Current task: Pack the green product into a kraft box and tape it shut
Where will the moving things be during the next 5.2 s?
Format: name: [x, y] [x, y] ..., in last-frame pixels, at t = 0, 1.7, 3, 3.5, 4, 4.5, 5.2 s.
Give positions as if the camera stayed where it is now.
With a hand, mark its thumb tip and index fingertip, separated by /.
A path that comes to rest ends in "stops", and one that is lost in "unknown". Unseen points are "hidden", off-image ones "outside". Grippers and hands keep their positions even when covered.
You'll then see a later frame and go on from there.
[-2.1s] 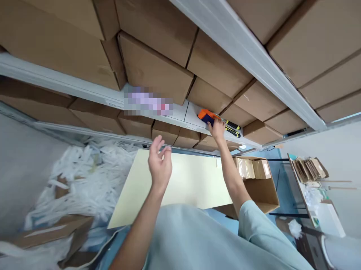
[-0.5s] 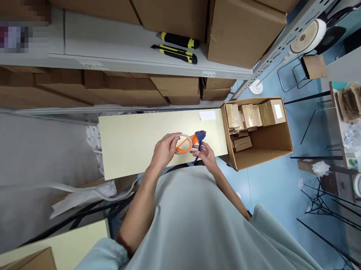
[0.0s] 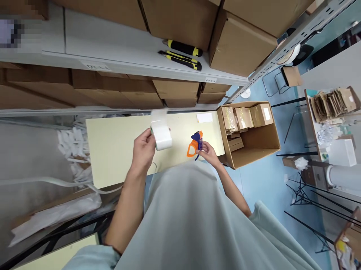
orange and blue tape dispenser: [195, 144] [274, 180] hidden hidden hidden hidden hidden
thin whitish tape roll: [162, 135] hidden [356, 140] outside outside outside hidden
right hand: [194, 150]/[197, 143] [292, 195]/[297, 189] [348, 143]/[344, 144] outside outside [358, 153]/[350, 154] outside/[353, 216]

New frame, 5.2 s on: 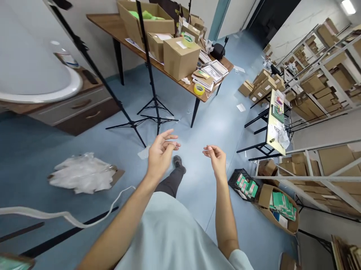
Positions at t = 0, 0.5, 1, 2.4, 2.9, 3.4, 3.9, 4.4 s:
yellow tape roll: [199, 89] [199, 89] [192, 86] [193, 85] [193, 80] [195, 81] stops
clear plastic wrapper: hidden hidden hidden [199, 88] [199, 84] [199, 83] [200, 82] [199, 79]
left hand: [175, 142]/[173, 132] [197, 95]/[196, 96] [196, 89]/[191, 88] [194, 90]/[192, 91] [197, 86]/[193, 85] [200, 83]/[194, 82] [199, 84]/[193, 83] [199, 80]/[191, 84]
right hand: [208, 146]/[205, 147] [205, 93]/[203, 95] [189, 86]/[189, 88] [192, 81]/[196, 83] [194, 76]/[192, 78] [194, 77]/[193, 79] [195, 74]/[193, 76] [194, 72]/[194, 76]

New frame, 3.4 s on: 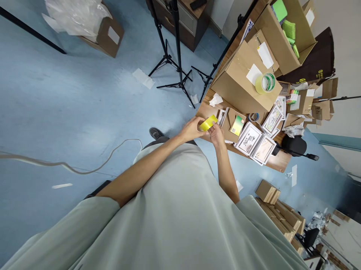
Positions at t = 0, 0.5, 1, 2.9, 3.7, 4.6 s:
yellow tape roll: [208, 124] [204, 124] [198, 123] [190, 124] [201, 121] [201, 120]
clear plastic wrapper: [206, 131] [207, 132] [202, 130] hidden [198, 131] [193, 132]
left hand: [207, 132]/[206, 122] [201, 131]/[203, 121] [196, 129]/[196, 118] [177, 116]/[182, 116] [196, 129]/[194, 121] [198, 140]/[197, 144]

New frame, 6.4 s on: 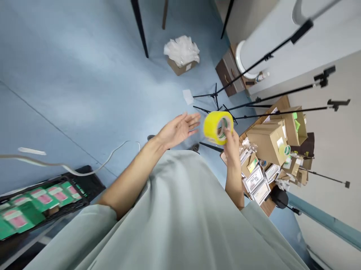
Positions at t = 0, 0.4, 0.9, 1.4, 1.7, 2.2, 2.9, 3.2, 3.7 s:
yellow tape roll: [218, 127] [110, 64] hidden hidden hidden hidden hidden hidden hidden
left hand: [195, 117]/[203, 116] outside/[45, 37] unknown
right hand: [224, 126]/[220, 128] [104, 67]/[112, 78] unknown

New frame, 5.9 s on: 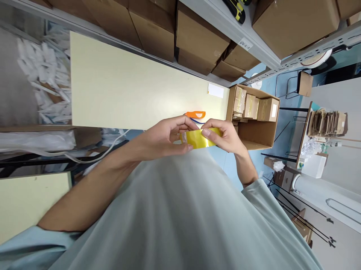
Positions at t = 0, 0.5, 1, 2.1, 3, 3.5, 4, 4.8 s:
yellow tape roll: [201, 138] [202, 136] [200, 130] [204, 109] [189, 116] [190, 122] [188, 125] [188, 126]
left hand: [198, 147]/[196, 135] [195, 146]/[197, 133] [199, 139]/[197, 128] [184, 118]/[190, 114] [197, 113]/[190, 111] [195, 117]/[192, 118] [192, 114]/[186, 119] [193, 115]/[191, 118]
right hand: [197, 133]/[201, 137] [197, 130]/[200, 135] [196, 122]/[200, 130] [196, 115]/[199, 108] [193, 111]/[193, 118] [200, 110]/[193, 121] [207, 113]/[199, 118] [206, 112]/[207, 121]

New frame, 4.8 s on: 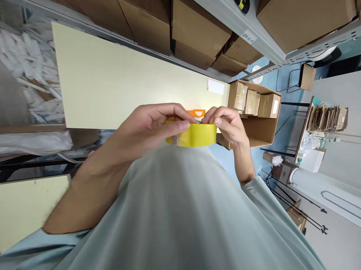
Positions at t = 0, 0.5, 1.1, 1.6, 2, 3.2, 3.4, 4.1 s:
yellow tape roll: [191, 134] [193, 135] [190, 112] [202, 108] [193, 110] [192, 113] [191, 113] [193, 116]
left hand: [196, 124]/[195, 126] [199, 125]/[196, 129] [189, 105]/[186, 100] [204, 128]/[192, 97] [203, 138]/[191, 79] [204, 139]/[185, 78] [204, 142]/[185, 79] [203, 145]/[185, 81]
right hand: [210, 119]/[210, 126] [212, 95]/[210, 102] [246, 122]/[247, 123] [205, 120]/[204, 98] [197, 118]/[194, 97] [193, 121]/[194, 98] [190, 122]/[191, 100] [201, 124]/[197, 103]

